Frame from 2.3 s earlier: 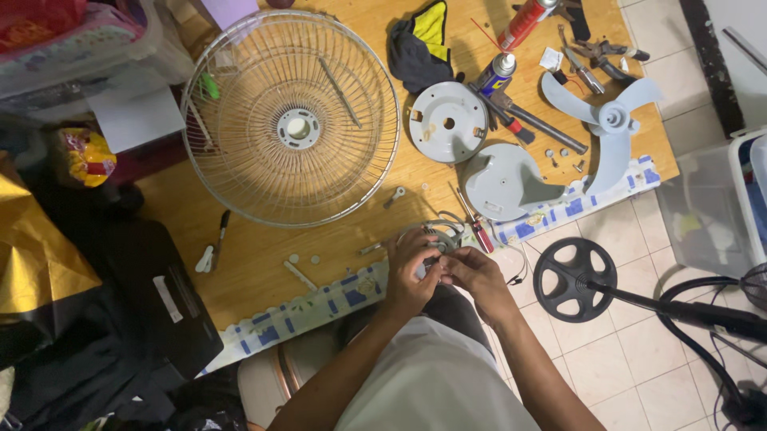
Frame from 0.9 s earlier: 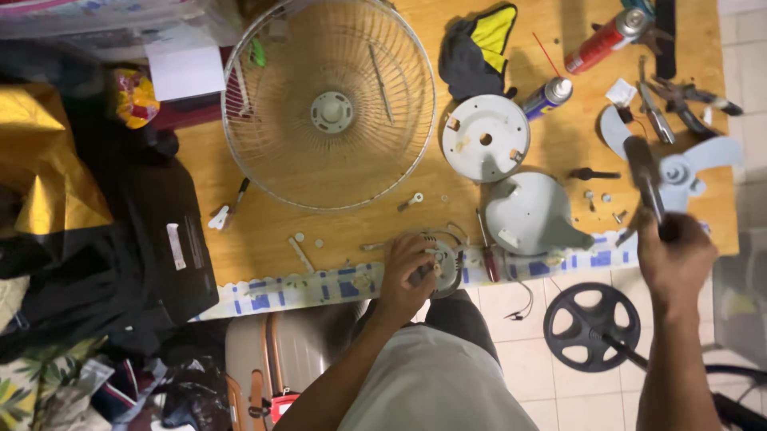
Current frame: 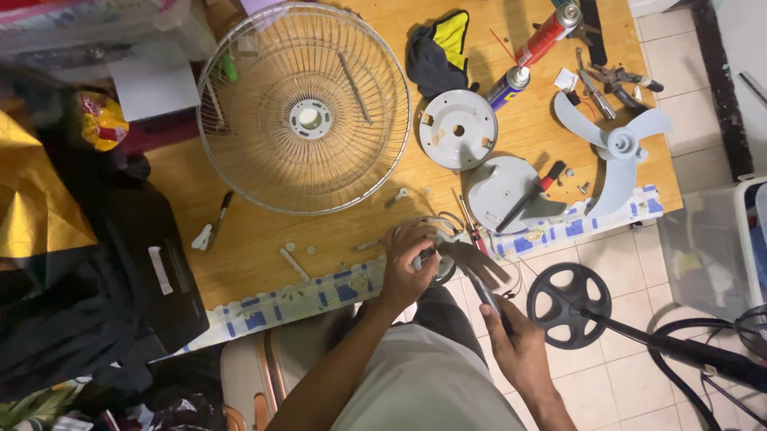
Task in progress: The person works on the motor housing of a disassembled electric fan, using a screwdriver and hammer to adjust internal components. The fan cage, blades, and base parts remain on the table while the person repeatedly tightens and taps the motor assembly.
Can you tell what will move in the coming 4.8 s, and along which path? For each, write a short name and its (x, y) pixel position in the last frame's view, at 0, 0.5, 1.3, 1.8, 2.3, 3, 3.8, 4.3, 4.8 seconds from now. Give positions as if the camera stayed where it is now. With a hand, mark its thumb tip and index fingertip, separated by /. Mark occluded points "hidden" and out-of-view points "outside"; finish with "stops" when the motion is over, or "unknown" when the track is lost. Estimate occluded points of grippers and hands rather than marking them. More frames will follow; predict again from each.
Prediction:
claw hammer: (482, 287) (483, 288) (481, 287) (480, 285) (594, 196) (548, 160) (560, 178) stops
small link arm with white plastic end: (398, 196) (398, 196) (398, 196) (398, 196) (398, 196) (398, 196) (398, 196) (390, 189) (478, 222)
right hand: (485, 309)/(489, 301) (484, 309)/(491, 299) (483, 307)/(490, 296) (482, 304)/(490, 293) (596, 213)/(605, 213) (555, 172)/(565, 171) (421, 188)/(415, 180) (398, 184)/(401, 184) (487, 230)/(477, 219)

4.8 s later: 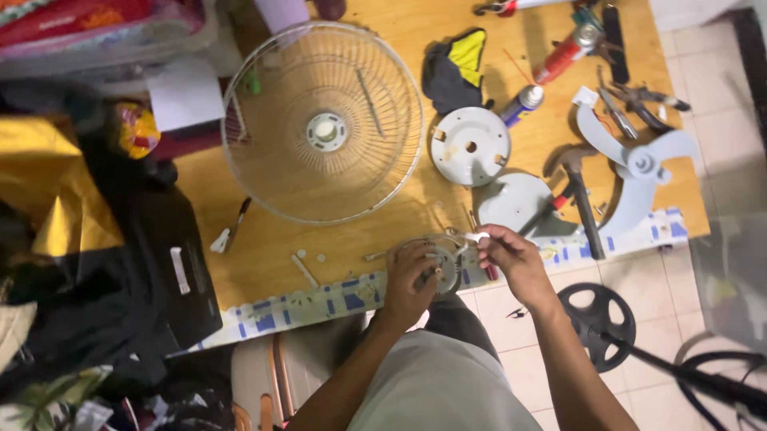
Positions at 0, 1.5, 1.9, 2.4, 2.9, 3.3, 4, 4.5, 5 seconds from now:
round metal fan motor: (433, 266) (444, 286) (446, 286) (444, 289) (443, 286) (442, 286) (441, 281) (444, 267) (444, 264)
small link arm with white plastic end: (473, 237) (452, 282) (453, 282) (449, 283) (447, 288) (449, 275) (467, 256) (465, 243) (462, 229)
right hand: (487, 245)/(478, 234) (466, 281)/(458, 270) (467, 279)/(458, 270) (460, 277)/(458, 271) (450, 281)/(449, 274) (456, 278)/(454, 272) (481, 240)/(475, 227) (445, 198)/(447, 192) (444, 198)/(444, 193)

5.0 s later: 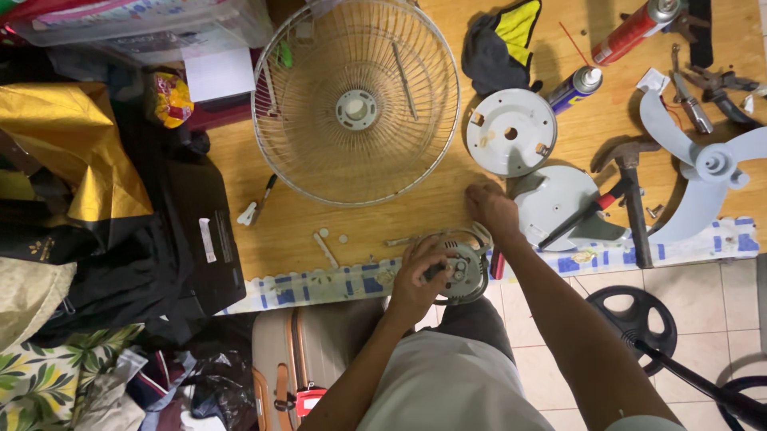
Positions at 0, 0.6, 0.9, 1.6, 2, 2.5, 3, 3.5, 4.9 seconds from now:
tiny metal washer: hidden (490, 185) (473, 273) (458, 272) (484, 280) (466, 288) (465, 282) (466, 283) hidden
left hand: (448, 273)/(448, 263) (447, 272)/(446, 264) (446, 275)/(450, 257) (447, 276)/(451, 262) (450, 276)/(448, 265) (449, 277)/(447, 267) (449, 278)/(448, 269) (449, 281)/(448, 273) (460, 288)/(456, 278)
right hand: (468, 197)/(468, 192) (488, 185)/(490, 183) (477, 281)/(476, 273) (463, 282)/(465, 275) (484, 298)/(486, 279) (471, 293)/(465, 291) (469, 290)/(465, 282) (469, 289)/(466, 281) (469, 293)/(475, 281)

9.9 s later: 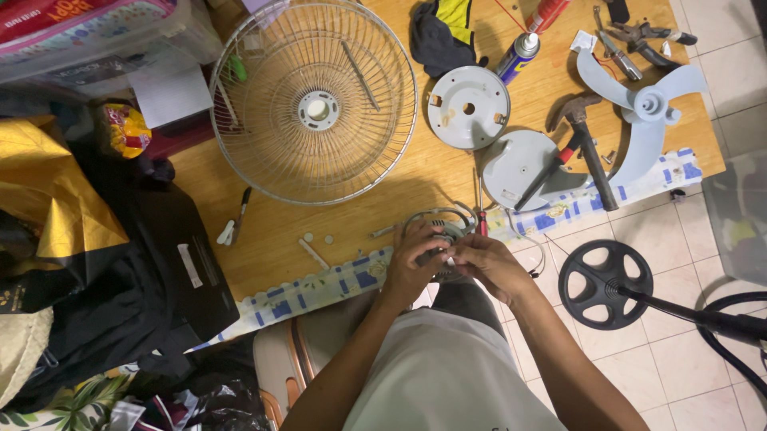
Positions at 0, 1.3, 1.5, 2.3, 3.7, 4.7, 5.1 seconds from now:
left hand: (446, 258)/(445, 247) (446, 259)/(447, 247) (444, 255)/(443, 245) (442, 256)/(441, 244) (438, 258)/(440, 243) (436, 251)/(436, 239) (434, 248)/(434, 235)
right hand: (457, 251)/(455, 249) (458, 251)/(453, 249) (458, 258)/(452, 247) (452, 253)/(451, 252) (448, 249)/(445, 246) (475, 244)/(469, 236) (598, 178)/(596, 177)

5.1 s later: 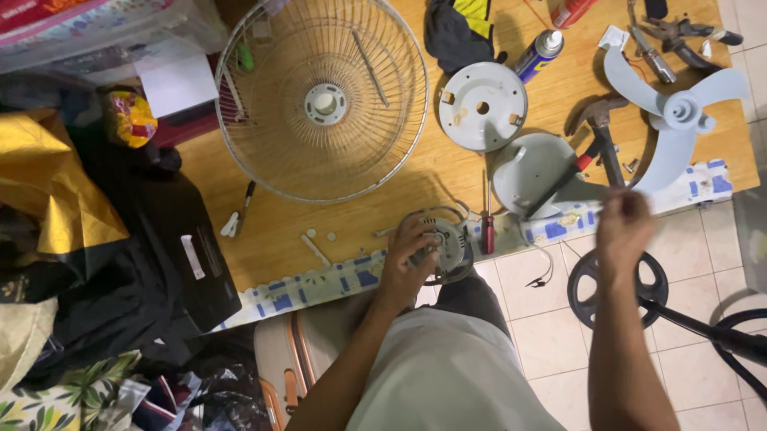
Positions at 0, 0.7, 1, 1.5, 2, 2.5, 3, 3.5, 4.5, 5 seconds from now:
claw hammer: (606, 150) (606, 135) (644, 152) (497, 287) (489, 299) (485, 298) (483, 298) (484, 302) (487, 301) (478, 300)
right hand: (612, 194)/(611, 193) (606, 168)/(621, 169) (636, 180)/(647, 191) (513, 319)/(507, 306) (506, 317)/(508, 303) (503, 320)/(508, 307) (502, 320)/(507, 305) (501, 320)/(508, 303) (501, 322)/(503, 308) (495, 320)/(498, 309)

